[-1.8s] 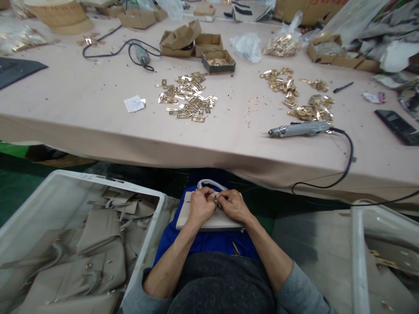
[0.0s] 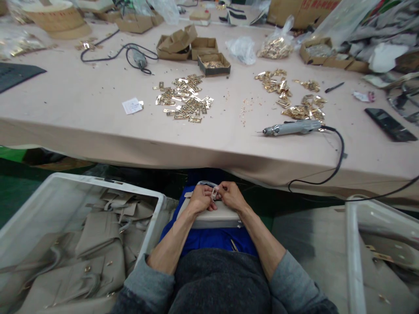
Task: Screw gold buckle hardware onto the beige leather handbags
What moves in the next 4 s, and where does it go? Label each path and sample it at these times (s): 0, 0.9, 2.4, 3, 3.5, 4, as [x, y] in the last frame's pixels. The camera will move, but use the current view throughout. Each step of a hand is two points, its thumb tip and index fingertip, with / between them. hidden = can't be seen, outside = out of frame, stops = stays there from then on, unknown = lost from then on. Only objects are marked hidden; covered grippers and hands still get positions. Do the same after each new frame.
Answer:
beige leather handbag: [211, 214] [213, 221] [214, 222] stops
left hand: [220, 197]/[218, 195] [214, 202]/[213, 202] [210, 207]/[212, 204] stops
right hand: [215, 188]/[217, 194] [211, 194]/[215, 200] [215, 208]/[213, 204] [213, 209]/[212, 205] [213, 209]/[212, 204] [210, 198]/[214, 203]

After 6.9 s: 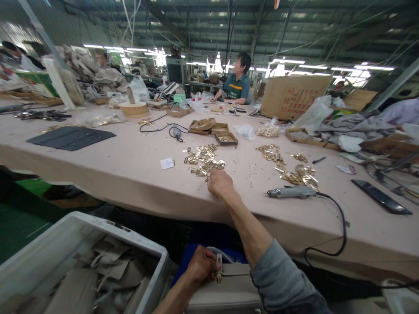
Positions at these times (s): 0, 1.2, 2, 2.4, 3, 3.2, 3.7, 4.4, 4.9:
right hand: [211, 184]/[211, 180] [220, 250]/[220, 251] [217, 255]/[219, 257] [218, 255]/[219, 255] [219, 256]/[220, 257] [219, 256]/[220, 256] [219, 256]/[221, 255] [221, 262]/[221, 257] [220, 263]/[218, 256]

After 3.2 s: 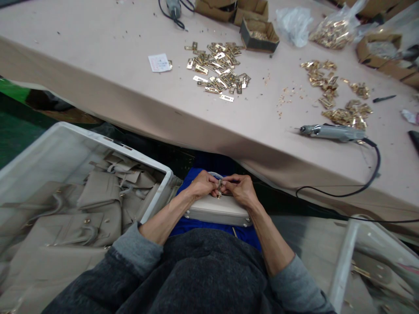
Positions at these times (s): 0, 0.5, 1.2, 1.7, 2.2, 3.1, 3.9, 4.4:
right hand: [222, 182]/[222, 181] [221, 181]/[223, 181] [223, 186]/[222, 182] [221, 187]/[219, 181] [221, 188]/[216, 184] [224, 190]/[217, 192] [226, 178]/[223, 179] [227, 184]/[222, 181]

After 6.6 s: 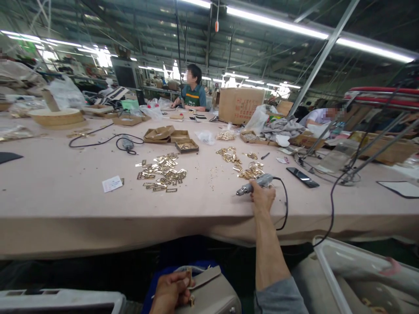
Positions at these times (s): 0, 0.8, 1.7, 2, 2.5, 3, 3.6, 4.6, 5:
beige leather handbag: [208, 294] [209, 291] [208, 286] [208, 287] [207, 288] [207, 288] [207, 290] [197, 310] [199, 312]
gray corded electric screwdriver: [255, 184] [243, 175] [239, 177] [240, 177] [240, 177] [240, 177] [240, 178] [250, 186] [230, 238]
right hand: [251, 179]/[260, 182] [249, 163]/[247, 166] [240, 165]/[243, 170] [240, 165]/[243, 170] [241, 166]/[244, 171] [241, 167]/[245, 171] [242, 168]/[244, 171] [252, 174]/[253, 177] [216, 228]/[220, 228]

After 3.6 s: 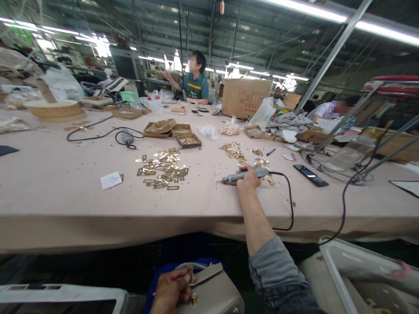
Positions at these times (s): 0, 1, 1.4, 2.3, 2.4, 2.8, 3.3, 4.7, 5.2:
beige leather handbag: [209, 291] [200, 313] outside outside outside outside [207, 305] [211, 282] [211, 287]
gold buckle plate: [191, 272] [192, 277] [194, 278] [193, 277] [193, 277] [194, 278] [196, 280] [196, 269] [196, 270]
gray corded electric screwdriver: [245, 175] [256, 186] [231, 245] [212, 252] [209, 252] [198, 262] [233, 250] [247, 173] [245, 174]
left hand: [193, 273]/[194, 275] [197, 273]/[196, 277] [199, 275]/[199, 279] [196, 279]/[198, 281] [195, 280]/[198, 281] [195, 282]/[193, 293] [198, 278]/[200, 281] [197, 269]/[198, 269] [198, 269]/[197, 272]
right hand: [248, 165]/[250, 169] [260, 172]/[262, 176] [222, 232]/[226, 232] [198, 243]/[203, 243] [195, 247]/[200, 245] [180, 266]/[186, 263] [209, 259]/[215, 254] [249, 160]/[251, 166] [246, 161]/[247, 165]

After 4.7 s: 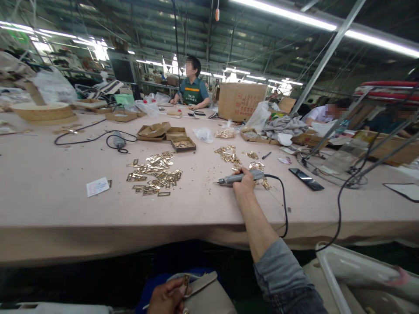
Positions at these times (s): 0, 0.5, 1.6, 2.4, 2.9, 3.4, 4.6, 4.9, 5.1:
beige leather handbag: [202, 297] [202, 302] [202, 305] [202, 304] outside outside stops
gray corded electric screwdriver: [241, 178] [239, 179] [240, 180] [243, 180] [251, 222] [214, 266] [217, 267] [213, 271] [211, 271]
left hand: [187, 283]/[189, 282] [188, 283]/[188, 286] [187, 285]/[189, 285] [187, 284]/[188, 284] [189, 284]/[188, 286] [187, 290]/[188, 284] stops
right hand: [243, 165]/[245, 171] [240, 166]/[241, 170] [239, 168]/[242, 170] [244, 167]/[247, 172] [248, 208]/[253, 211] [203, 254]/[209, 253] [207, 254]/[213, 254] [202, 259]/[207, 258] [200, 260]/[204, 261]

